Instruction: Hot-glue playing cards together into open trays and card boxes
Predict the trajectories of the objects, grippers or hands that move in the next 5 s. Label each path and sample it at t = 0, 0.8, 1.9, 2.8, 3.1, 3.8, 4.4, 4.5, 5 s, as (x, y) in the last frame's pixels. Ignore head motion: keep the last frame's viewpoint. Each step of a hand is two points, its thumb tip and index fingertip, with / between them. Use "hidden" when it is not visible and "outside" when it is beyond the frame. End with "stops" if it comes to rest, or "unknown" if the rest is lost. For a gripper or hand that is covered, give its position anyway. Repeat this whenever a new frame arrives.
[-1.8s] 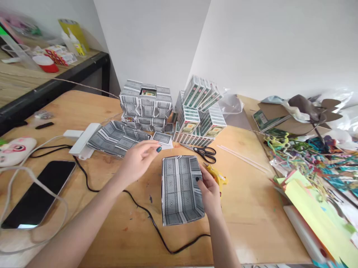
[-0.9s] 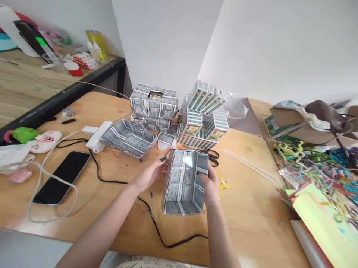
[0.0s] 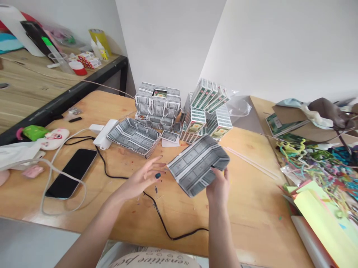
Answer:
open tray of grey playing cards: (198, 165) (181, 169) stops
yellow hot glue gun: hidden (221, 178) (236, 171) stops
left hand: (160, 175)/(163, 159) (159, 167)/(160, 158) (137, 176)/(143, 170) (151, 158)/(152, 159) (153, 159)/(152, 160) (152, 164)/(153, 151) (162, 169)/(163, 155) (161, 170)/(161, 154) (177, 164)/(176, 147)
right hand: (213, 169)/(219, 161) (215, 184)/(224, 184) (231, 178)/(229, 184) (234, 180)/(230, 186) (233, 180)/(229, 186) (202, 166)/(203, 155) (197, 165)/(201, 154) (202, 165)/(205, 154) (186, 167)/(191, 154)

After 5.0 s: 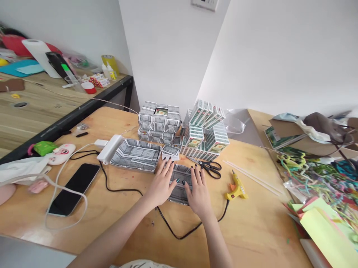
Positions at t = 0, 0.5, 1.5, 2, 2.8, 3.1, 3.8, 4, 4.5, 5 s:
single playing card, three of diamonds: hidden hidden hidden hidden (153, 144) (148, 153) (149, 150) stops
left hand: (177, 179)/(177, 162) (176, 180)/(176, 163) (171, 174)/(175, 159) (173, 155)/(175, 151) (155, 143)/(159, 142) (142, 165)/(147, 150) (142, 155)/(146, 149) (143, 152)/(148, 149) (142, 148)/(143, 138) (143, 151)/(145, 149)

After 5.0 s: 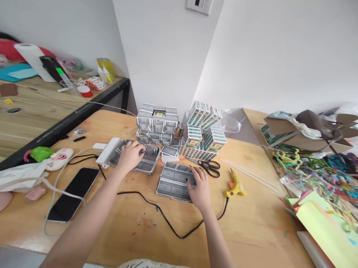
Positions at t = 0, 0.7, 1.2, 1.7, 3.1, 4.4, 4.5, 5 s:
open tray of grey playing cards: (177, 182) (177, 182) (177, 182) (177, 182) (177, 182) (183, 170) stops
single playing card, three of diamonds: (148, 150) (149, 151) (149, 151) (151, 153) (173, 173) (190, 200) (187, 203) (194, 205)
left hand: (142, 153)/(144, 151) (142, 153)/(144, 151) (143, 152)/(145, 150) (147, 150)/(151, 147) (172, 169)/(171, 172) (172, 184)/(167, 160) (171, 185)/(169, 162) (164, 185)/(164, 182)
right hand: (191, 180)/(190, 167) (197, 182)/(191, 168) (196, 181)/(191, 168) (195, 181)/(191, 168) (191, 182)/(192, 171) (191, 193)/(191, 194) (187, 196)/(188, 198) (198, 200)/(192, 198)

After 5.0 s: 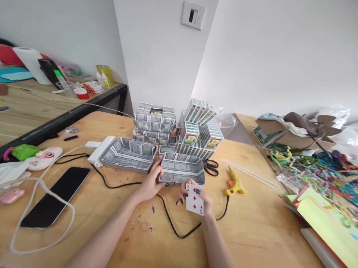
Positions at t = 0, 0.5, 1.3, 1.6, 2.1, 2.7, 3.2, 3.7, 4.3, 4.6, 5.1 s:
single playing card, three of diamonds: (195, 199) (186, 206) (204, 185) (201, 186) (201, 184) (199, 186) (201, 187) (190, 182) (202, 183) (207, 179) (194, 183)
left hand: (162, 183)/(161, 179) (170, 181)/(160, 175) (169, 187)/(166, 171) (168, 187)/(167, 172) (171, 192)/(170, 172) (169, 188)/(173, 176) (172, 190)/(173, 180) (172, 190)/(175, 180) (171, 187)/(166, 175) (170, 186)/(163, 174) (169, 184)/(162, 171)
right hand: (198, 193)/(192, 192) (210, 187)/(190, 191) (209, 181)/(209, 178) (208, 181)/(205, 174) (206, 181)/(204, 185) (203, 182)/(204, 188) (207, 182)/(206, 187) (201, 191)/(194, 179) (202, 191)/(204, 182) (210, 190)/(209, 178) (220, 183)/(227, 178)

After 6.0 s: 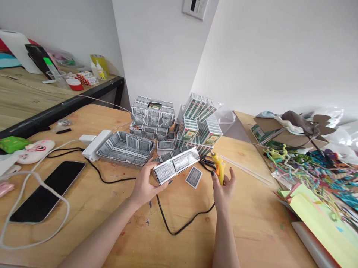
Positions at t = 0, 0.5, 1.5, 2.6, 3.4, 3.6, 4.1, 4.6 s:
yellow hot glue gun: (219, 167) (202, 170) (201, 175) (201, 179) (226, 178) (230, 185) stops
right hand: (214, 172)/(230, 168) (195, 180)/(215, 168) (197, 182)/(212, 180) (205, 186)/(212, 181) (220, 176)/(234, 171) (184, 175)/(187, 155) (178, 173)/(172, 157) (179, 174)/(172, 161)

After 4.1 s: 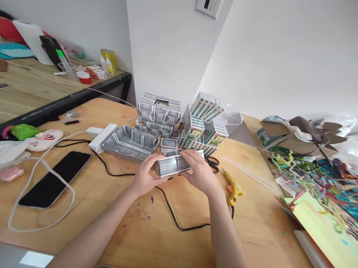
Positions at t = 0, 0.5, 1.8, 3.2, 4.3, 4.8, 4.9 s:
open tray of grey playing cards: (178, 163) (180, 165) (180, 165) (182, 167) stops
left hand: (167, 175)/(165, 159) (165, 173)/(168, 157) (171, 165)/(176, 168) (177, 166)/(180, 167) (180, 168)/(182, 169) stops
right hand: (181, 171)/(177, 155) (183, 172)/(176, 159) (187, 169)/(182, 166) (192, 168)/(193, 163) (195, 170)/(194, 169) (192, 170)/(200, 170) (191, 168)/(200, 170)

